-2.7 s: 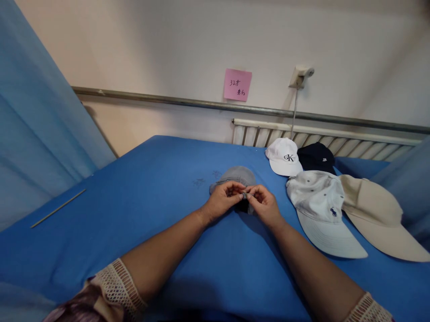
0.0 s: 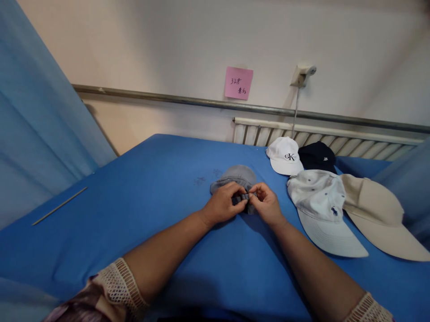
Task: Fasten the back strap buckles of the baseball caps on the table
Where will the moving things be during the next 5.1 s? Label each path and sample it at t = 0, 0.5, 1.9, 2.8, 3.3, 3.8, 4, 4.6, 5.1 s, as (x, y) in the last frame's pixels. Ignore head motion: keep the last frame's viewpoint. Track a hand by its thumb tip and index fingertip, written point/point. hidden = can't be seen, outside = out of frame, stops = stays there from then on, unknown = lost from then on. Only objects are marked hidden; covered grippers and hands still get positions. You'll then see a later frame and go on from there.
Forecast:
gray baseball cap with white lettering: (239, 182) (239, 181) (240, 182) (239, 183) (240, 190) (241, 195) (234, 199) (236, 196) (239, 200)
left hand: (245, 201)/(246, 197) (246, 203)/(249, 197) (243, 195)/(242, 200) (244, 205)/(244, 200) (234, 190)/(233, 188) (229, 192)/(230, 193) (224, 181)/(221, 188) (236, 215)/(239, 209) (234, 212)/(236, 212)
right hand: (248, 194)/(252, 193) (248, 194)/(248, 190) (246, 195)/(247, 198) (246, 199)/(246, 191) (254, 189)/(253, 188) (254, 188)/(253, 187) (249, 193)/(247, 199) (242, 202)/(244, 206) (249, 190)/(251, 195)

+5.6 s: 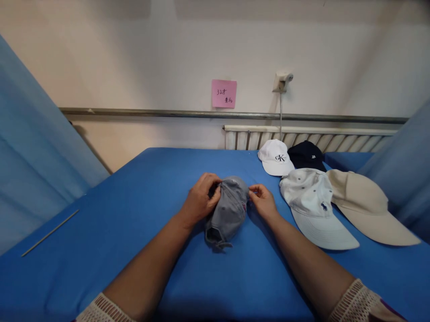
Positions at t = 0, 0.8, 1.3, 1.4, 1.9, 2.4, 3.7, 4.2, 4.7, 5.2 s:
gray baseball cap with white lettering: (228, 210) (225, 217) (224, 218) (223, 218) (226, 207) (230, 222) (230, 210) (235, 211) (235, 212) (227, 225)
left hand: (219, 189)/(223, 183) (219, 199)/(224, 195) (219, 202)/(225, 200) (219, 204)/(224, 201) (212, 194)/(217, 190) (229, 206)/(233, 201) (205, 196)/(206, 195) (232, 218)/(228, 213) (223, 219)/(229, 218) (230, 218)/(231, 203)
right hand: (248, 191)/(249, 189) (237, 211)/(233, 209) (233, 217)/(228, 210) (236, 215)/(229, 210) (245, 197)/(246, 187) (232, 211)/(231, 198) (241, 200)/(243, 199) (242, 197)/(244, 197) (239, 199)/(244, 198) (230, 212)/(233, 207)

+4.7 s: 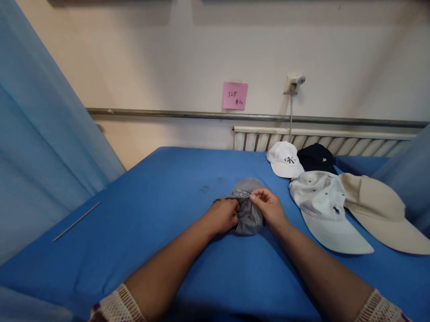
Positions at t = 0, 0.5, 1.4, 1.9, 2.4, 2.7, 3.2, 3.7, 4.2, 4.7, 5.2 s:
gray baseball cap with white lettering: (245, 208) (238, 221) (235, 211) (252, 222) (234, 226) (232, 228) (232, 227) stops
left hand: (234, 215)/(240, 214) (242, 214)/(242, 199) (235, 185)/(236, 182) (237, 188)/(242, 187) (232, 189)/(241, 186) stops
right hand: (250, 196)/(254, 196) (241, 208)/(244, 203) (257, 196)/(257, 197) (262, 193)/(260, 187) (255, 200)/(256, 202) (248, 208)/(245, 200) (246, 208)/(243, 196) (243, 204)/(242, 191) (262, 186)/(259, 186) (249, 203)/(246, 200) (245, 211)/(241, 201)

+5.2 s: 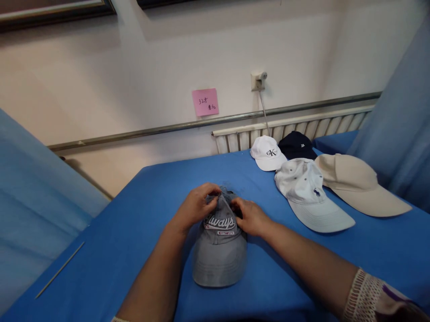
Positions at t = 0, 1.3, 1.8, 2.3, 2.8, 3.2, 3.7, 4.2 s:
gray baseball cap with white lettering: (221, 235) (230, 228) (238, 230) (236, 235) (249, 240) (246, 237) (239, 239) (227, 250)
left hand: (215, 199)/(223, 194) (223, 200)/(225, 198) (227, 204)/(225, 203) (230, 215)/(228, 215) (232, 214)/(234, 212) (224, 200)/(226, 196) (228, 203)/(230, 198) (223, 205)/(225, 202)
right hand: (234, 217)/(229, 208) (245, 195)/(243, 189) (244, 195)/(243, 190) (246, 193)/(244, 190) (244, 198)/(241, 194) (243, 199)/(240, 194) (246, 194)/(242, 190) (243, 224)/(243, 223)

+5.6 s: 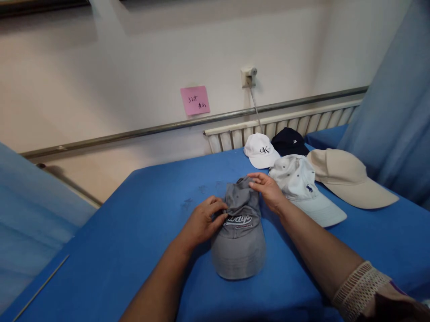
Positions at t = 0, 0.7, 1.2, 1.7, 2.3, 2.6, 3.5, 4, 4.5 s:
gray baseball cap with white lettering: (239, 228) (239, 226) (234, 214) (247, 182) stops
left hand: (226, 215)/(231, 213) (230, 190)/(234, 185) (232, 181)/(234, 180) (241, 155)/(240, 155) (245, 152)/(244, 151) (234, 163)/(233, 161) (227, 206)/(228, 209) (228, 210)/(231, 213) (225, 202)/(229, 202)
right hand: (249, 185)/(248, 178) (254, 185)/(251, 182) (242, 269)/(229, 239) (264, 201)/(258, 199) (264, 202)/(258, 200) (266, 205)/(259, 202) (226, 233)/(219, 235) (235, 216)/(228, 220) (239, 204)/(230, 195)

